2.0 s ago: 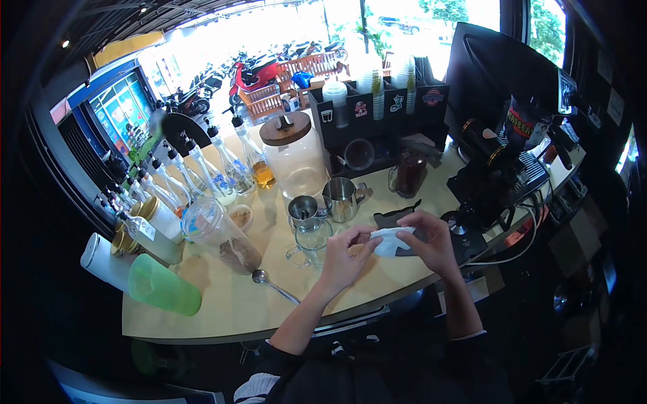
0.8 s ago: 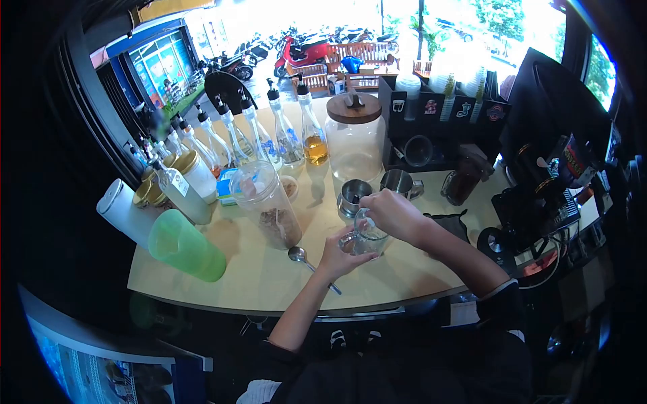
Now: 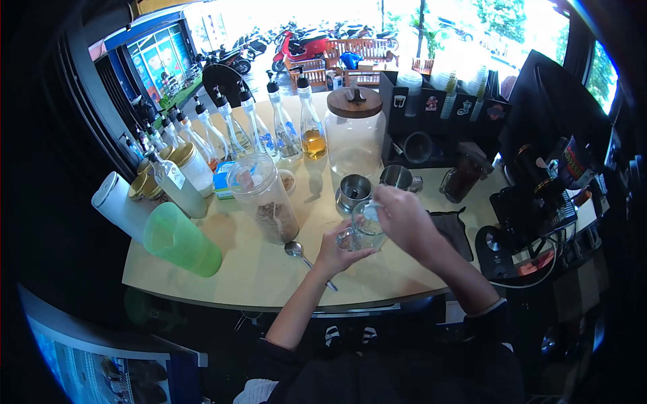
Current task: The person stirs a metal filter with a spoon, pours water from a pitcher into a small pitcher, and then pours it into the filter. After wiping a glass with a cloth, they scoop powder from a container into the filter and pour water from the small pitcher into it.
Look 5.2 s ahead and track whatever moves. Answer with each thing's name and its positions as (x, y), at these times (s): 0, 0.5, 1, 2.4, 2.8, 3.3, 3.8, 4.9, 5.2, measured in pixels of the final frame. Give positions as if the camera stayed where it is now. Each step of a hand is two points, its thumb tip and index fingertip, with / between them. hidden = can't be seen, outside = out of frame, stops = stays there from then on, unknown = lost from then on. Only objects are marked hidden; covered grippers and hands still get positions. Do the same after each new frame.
white tissue: (372, 210) (367, 232) (363, 239) hidden (356, 205) (369, 215) (374, 221) (383, 216) (386, 234)
clear glass mug: (366, 227) (367, 231) (371, 227) (369, 232) (371, 249) (369, 242) (358, 250) (361, 238) (376, 248)
left hand: (373, 249)/(362, 216) (375, 251)/(365, 221) (372, 249)/(364, 218) (376, 256)/(366, 223) (369, 253)/(369, 228) (364, 250)/(367, 228) (351, 254)/(370, 231) (338, 234)/(357, 228) (358, 236)/(368, 227)
right hand: (378, 208)/(379, 199) (375, 228)/(370, 226) (379, 255)/(372, 252) (380, 233)/(372, 231) (376, 225)/(365, 213) (380, 242)/(371, 230) (390, 210)/(378, 209) (398, 227)/(389, 216) (391, 225)/(378, 221)

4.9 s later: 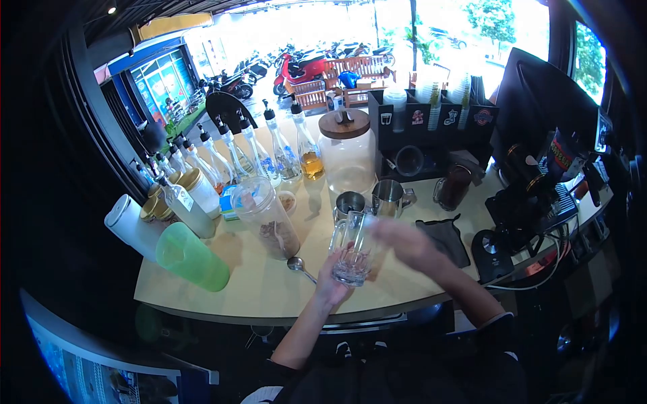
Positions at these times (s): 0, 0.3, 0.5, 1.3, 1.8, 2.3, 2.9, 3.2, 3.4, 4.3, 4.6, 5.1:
white tissue: (371, 226) (376, 243) (375, 259) (334, 253) (354, 207) (350, 240) (371, 242) (364, 226) (378, 243) (370, 247) (388, 245) (372, 245)
clear glass mug: (355, 249) (369, 257) (361, 262) (342, 246) (338, 246) (333, 246) (341, 247) (354, 255) (356, 256) (360, 257) (364, 259) (365, 262)
left hand: (333, 246)/(351, 241) (350, 247)/(361, 238) (351, 253)/(357, 242) (315, 247)/(341, 244) (318, 247)/(347, 241) (316, 246)/(345, 239) (317, 249)/(330, 236) (340, 262)/(344, 240) (339, 258)/(345, 240) (348, 261)/(348, 241) (344, 263)/(350, 241) (347, 265)/(353, 247)
right hand: (386, 236)/(376, 226) (380, 235)/(368, 232) (381, 254)/(364, 252) (354, 261)/(341, 257) (359, 234)/(350, 226) (357, 249)/(350, 247) (376, 236)/(371, 228) (379, 223)/(371, 221) (393, 241)/(382, 243) (383, 243)/(375, 239) (379, 236)/(368, 227) (379, 237)/(367, 229)

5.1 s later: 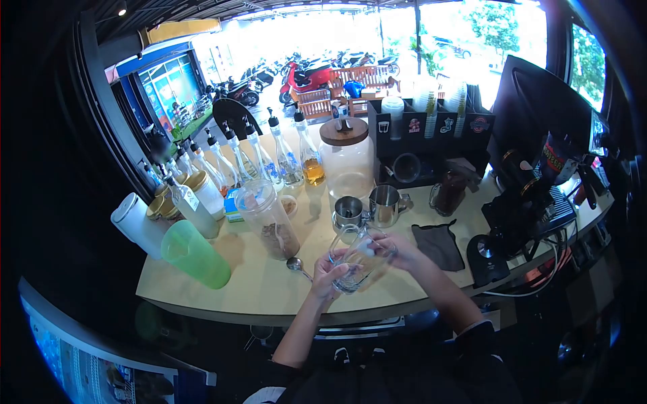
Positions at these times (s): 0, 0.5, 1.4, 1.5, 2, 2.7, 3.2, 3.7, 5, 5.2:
white tissue: (368, 247) (418, 226) (425, 207) stops
clear glass mug: (360, 262) (359, 253) (353, 245) (351, 244) (350, 240) (348, 245) stops
metal coffee drip filter: (348, 211) (348, 211) (348, 211) (348, 211) (348, 211) (349, 210) (347, 209) (349, 197) (345, 217) (344, 217)
left hand: (343, 264)/(349, 247) (349, 257)/(350, 243) (355, 262)/(332, 237) (354, 260)/(329, 233) (352, 254)/(323, 226) (344, 253)/(333, 229) (338, 257)/(328, 233) (344, 254)/(330, 233) stops
right hand: (374, 239)/(363, 231) (422, 225)/(416, 218) (354, 270)/(359, 234) (351, 268)/(357, 233) (355, 261)/(361, 223) (367, 226)/(370, 209) (359, 215)/(363, 219) (362, 211)/(367, 216) (319, 238)/(325, 238) (322, 244)/(328, 240)

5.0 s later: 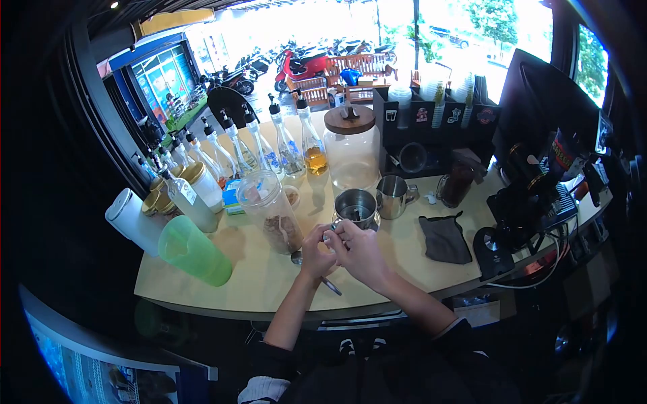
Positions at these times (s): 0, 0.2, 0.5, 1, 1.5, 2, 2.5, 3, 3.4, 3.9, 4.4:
clear plastic jar of brown powder: (271, 213) (271, 213) (271, 213) (271, 213) (271, 213) (271, 213) (271, 213) (270, 211) (272, 219) (281, 229) (288, 234)
left hand: (344, 244)/(335, 227) (348, 246)/(336, 227) (356, 249)/(336, 225) (358, 236)/(331, 206) (440, 267)/(433, 241) (433, 269)/(423, 245) (323, 275)/(317, 268) (290, 226)/(254, 202) (299, 227)/(263, 197) (302, 242)/(269, 210) (282, 229)/(270, 210)
right hand: (328, 233)/(334, 232) (333, 240)/(338, 234) (364, 230)/(378, 200) (378, 217)/(396, 188) (442, 219)/(440, 222) (431, 245)/(429, 229) (430, 237)/(430, 231) (304, 212)/(299, 200) (269, 223)/(267, 221) (291, 241)/(285, 230) (290, 242)/(288, 232)

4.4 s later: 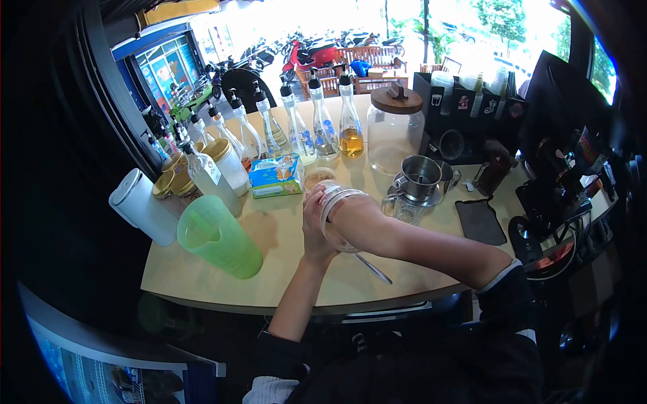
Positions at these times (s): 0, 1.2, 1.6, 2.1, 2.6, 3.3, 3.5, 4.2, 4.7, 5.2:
clear plastic jar of brown powder: (339, 217) (336, 199) (334, 198) (336, 197) (324, 189) stops
white plastic scoop: hidden (336, 206) (336, 207) (337, 196) (383, 157) (433, 170) (433, 169) (431, 167) (421, 178) (429, 165)
left hand: (334, 212)/(320, 189) (353, 216)/(310, 182) (352, 216)/(308, 183) (354, 216)/(309, 183) (354, 210)/(312, 183) stops
right hand: (344, 226)/(340, 214) (371, 193)/(360, 193) (373, 193)/(363, 192) (378, 183)/(370, 181) (435, 150)/(431, 144) (471, 169)/(466, 161) (471, 169)/(467, 160) (473, 169)/(469, 161) (464, 186)/(461, 173) (474, 178)/(469, 165)

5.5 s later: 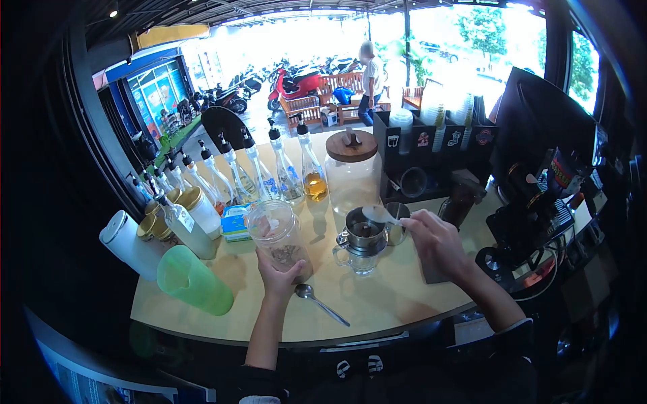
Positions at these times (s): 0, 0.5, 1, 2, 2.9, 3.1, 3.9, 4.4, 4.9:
white plastic scoop: (379, 214) (347, 202) (326, 218) (289, 245) stops
small steel pitcher: (396, 223) (396, 223) (396, 223) (396, 223) (395, 226) (397, 227) (407, 200) (402, 190) (391, 192)
left hand: (304, 259)/(272, 234) (304, 260)/(267, 236) (301, 261)/(261, 232) (312, 262)/(273, 237) (368, 250)/(341, 216) (369, 252)/(343, 218) (363, 251)/(335, 214) (371, 253)/(345, 221) (371, 254)/(347, 221)
right hand: (416, 230)/(407, 220) (390, 219)/(376, 206) (278, 221)/(270, 219) (407, 196)/(404, 187) (412, 214)/(412, 224) (414, 213)/(415, 224) (429, 171)/(432, 182) (409, 166)/(420, 172) (394, 170)/(409, 171)

